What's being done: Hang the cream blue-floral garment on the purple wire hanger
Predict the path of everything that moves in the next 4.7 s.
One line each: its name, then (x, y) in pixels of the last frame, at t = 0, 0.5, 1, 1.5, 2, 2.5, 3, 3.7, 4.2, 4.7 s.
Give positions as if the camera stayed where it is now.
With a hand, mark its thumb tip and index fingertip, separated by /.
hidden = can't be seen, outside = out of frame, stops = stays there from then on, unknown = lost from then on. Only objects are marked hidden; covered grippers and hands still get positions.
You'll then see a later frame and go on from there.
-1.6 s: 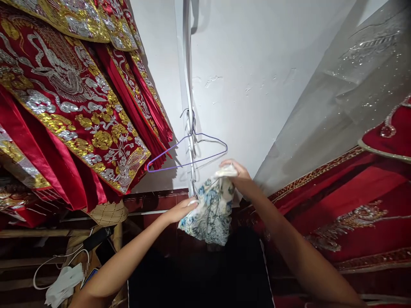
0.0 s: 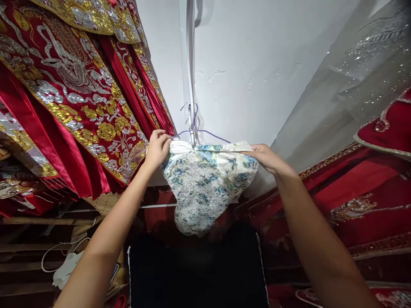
cream blue-floral garment: (205, 181) (208, 182) (199, 185) (174, 206) (195, 183) (195, 175) (191, 173) (187, 176) (187, 173) (191, 171)
purple wire hanger: (196, 140) (196, 140) (182, 132) (166, 174) (186, 137) stops
left hand: (169, 141)/(171, 139) (161, 150)/(163, 153) (174, 137)/(187, 134) (160, 162)/(164, 164) (171, 159)/(157, 153) (180, 181)/(181, 184) (194, 197)/(192, 191) (192, 191)/(192, 194) (195, 204)/(195, 206) (193, 202)/(193, 205)
right hand: (240, 154)/(238, 154) (256, 140)/(235, 149) (231, 179)/(224, 178) (211, 166)/(207, 170) (237, 142)/(232, 147) (202, 180)/(200, 188) (194, 196)/(195, 205) (191, 143)/(189, 150) (192, 165)/(192, 171) (191, 156)/(189, 162)

